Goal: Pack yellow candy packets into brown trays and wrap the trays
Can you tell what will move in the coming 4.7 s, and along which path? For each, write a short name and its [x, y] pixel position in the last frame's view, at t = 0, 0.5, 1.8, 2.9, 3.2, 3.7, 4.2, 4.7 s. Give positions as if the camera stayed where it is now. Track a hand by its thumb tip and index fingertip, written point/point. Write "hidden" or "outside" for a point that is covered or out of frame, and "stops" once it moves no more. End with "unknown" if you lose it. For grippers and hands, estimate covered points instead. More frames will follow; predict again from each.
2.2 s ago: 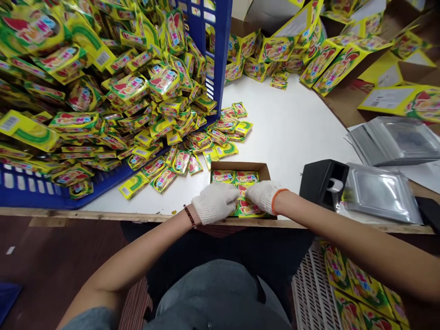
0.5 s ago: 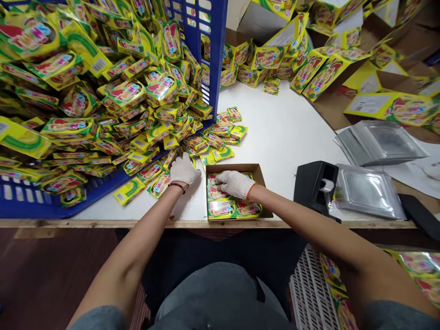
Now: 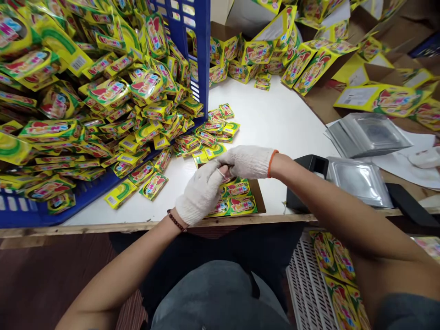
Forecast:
yellow candy packet: [225, 172] [239, 186] [238, 191] [238, 191] [238, 191] [238, 191] hidden hidden
yellow candy packet: [153, 186] [153, 186] [218, 167] [209, 177] [211, 177] [211, 177] [211, 177] hidden
yellow candy packet: [162, 160] [162, 160] [162, 160] [169, 165] [202, 162] [232, 173] [238, 174] [234, 174]
left hand: [215, 186]/[228, 167] [223, 195]/[224, 193] [212, 180]/[208, 154] [172, 171]/[169, 166] [202, 174]/[202, 166] [222, 185]/[222, 184] [247, 192]/[249, 175] [248, 194]/[244, 185]
right hand: [231, 170]/[223, 170] [243, 185]/[238, 177] unknown

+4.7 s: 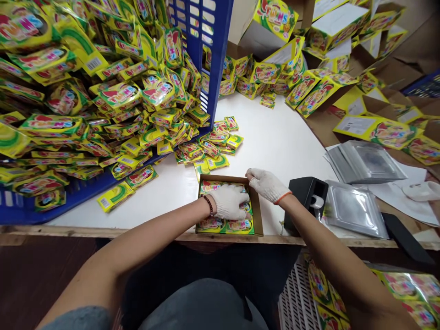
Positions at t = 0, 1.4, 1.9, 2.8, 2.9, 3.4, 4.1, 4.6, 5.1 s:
yellow candy packet: hidden [217, 195] [210, 222] stops
yellow candy packet: hidden [179, 173] [216, 190] [239, 219] [241, 222] stops
yellow candy packet: hidden hidden [192, 157] [192, 157] [192, 157] [192, 157] [191, 156] [219, 190] [214, 202]
left hand: [249, 211]/[245, 200] [182, 182]/[178, 165] [217, 201]/[218, 176] [226, 228]/[227, 229] [227, 230]/[223, 232] [229, 234]/[224, 232] [193, 164]/[196, 157] [211, 199]/[216, 182] [216, 194]/[214, 196]
right hand: [248, 177]/[245, 181] [221, 194]/[217, 181] [226, 195]/[224, 200] unknown

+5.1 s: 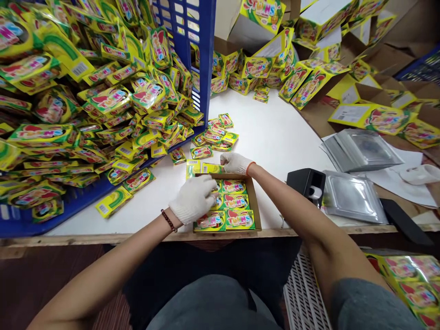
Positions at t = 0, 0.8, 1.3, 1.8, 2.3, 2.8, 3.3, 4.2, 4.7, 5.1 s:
yellow candy packet: [212, 168] [229, 176] [236, 197] stops
yellow candy packet: [193, 168] [193, 168] [193, 168] [195, 164] [183, 173] [183, 183] [181, 179] [186, 180] [224, 184] [237, 182]
yellow candy packet: [201, 152] [201, 152] [201, 152] [201, 152] [203, 160] [203, 155] [206, 184] stops
left hand: [214, 192]/[212, 195] [229, 185]/[223, 174] [218, 204]/[218, 204] [200, 168]/[192, 163] [182, 178]/[183, 172] [185, 190]/[179, 180] [186, 187]/[176, 171] [190, 189]/[182, 169] [210, 193]/[219, 168] [221, 202]/[217, 202]
right hand: [225, 168]/[222, 164] [237, 176]/[228, 159] [246, 200]/[239, 193] [228, 181]/[224, 185] [203, 159]/[206, 156] [208, 163]/[205, 155] [215, 185]/[207, 179] [218, 183]/[212, 182] [226, 177]/[221, 174] [246, 175]/[244, 176]

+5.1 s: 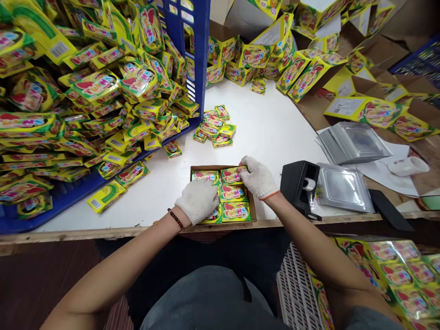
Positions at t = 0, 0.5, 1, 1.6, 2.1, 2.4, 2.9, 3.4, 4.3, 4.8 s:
yellow candy packet: hidden hidden hidden [229, 128] [217, 132] [219, 146] [212, 200] [203, 216] stops
yellow candy packet: hidden hidden hidden hidden [203, 131] [198, 149] [188, 160] [196, 155] [205, 195] [204, 196]
yellow candy packet: hidden hidden hidden [213, 159] [213, 159] [213, 159] [213, 159] [213, 159] [210, 158] [208, 167]
left hand: [217, 195]/[213, 195] [237, 179]/[245, 171] [238, 187]/[245, 176] [246, 197]/[244, 185] [206, 142]/[210, 130] [196, 158]/[199, 151] [184, 163]/[185, 156] [194, 161]/[195, 151] [215, 210]/[214, 202] [197, 158]/[188, 149]
right hand: [241, 169]/[239, 169] [247, 190]/[248, 166] [247, 191]/[244, 170] [243, 163]/[240, 154] [217, 134]/[221, 131] [216, 151]/[220, 145] [227, 189]/[225, 187] [211, 212]/[209, 211] [219, 162]/[209, 154] [215, 173]/[210, 157]

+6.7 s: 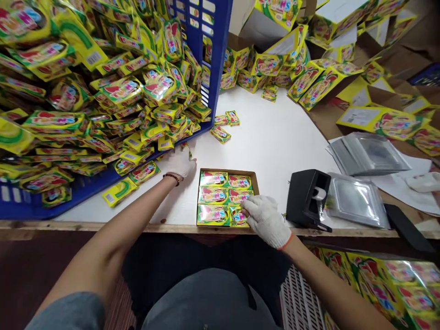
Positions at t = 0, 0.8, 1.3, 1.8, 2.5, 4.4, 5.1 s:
yellow candy packet: hidden hidden hidden hidden hidden [252, 154] [272, 166]
blue plastic crate of candy packets: [108, 105] [108, 105] [108, 105] [108, 105] [108, 107] [146, 103] [146, 103]
left hand: [195, 160]/[190, 155] [173, 162]/[171, 161] [121, 192]/[120, 183] [140, 173]/[143, 165] [139, 170]/[138, 170] [182, 192]/[184, 191] [239, 196]/[239, 176]
right hand: [244, 212]/[242, 210] [248, 187]/[233, 184] [191, 149]/[189, 149] [194, 142]/[194, 143] [190, 147]/[186, 150] [246, 167]/[243, 163] [265, 174]/[271, 153]

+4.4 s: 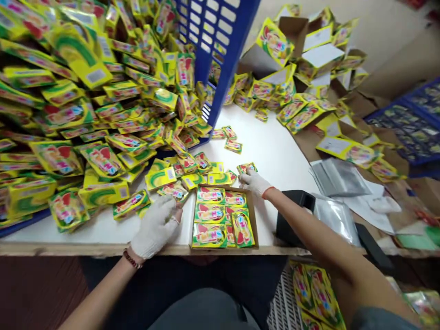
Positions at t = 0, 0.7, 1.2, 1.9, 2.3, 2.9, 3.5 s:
yellow candy packet: [242, 228] [242, 228] [229, 216] [214, 201] [216, 201] [234, 205] hidden
yellow candy packet: [247, 171] [270, 186] [242, 227] [241, 234] [240, 235] [245, 235] hidden
yellow candy packet: hidden [268, 183] [268, 183] [268, 183] [268, 183] [268, 183] [253, 180]
left hand: [179, 209]/[180, 208] [243, 218]/[243, 197] unknown
right hand: [241, 183]/[238, 178] [262, 194]/[268, 173] [244, 227]/[234, 223] [256, 241]/[246, 231] [249, 233]/[241, 230] [254, 217]/[241, 202] [257, 183]/[250, 174]

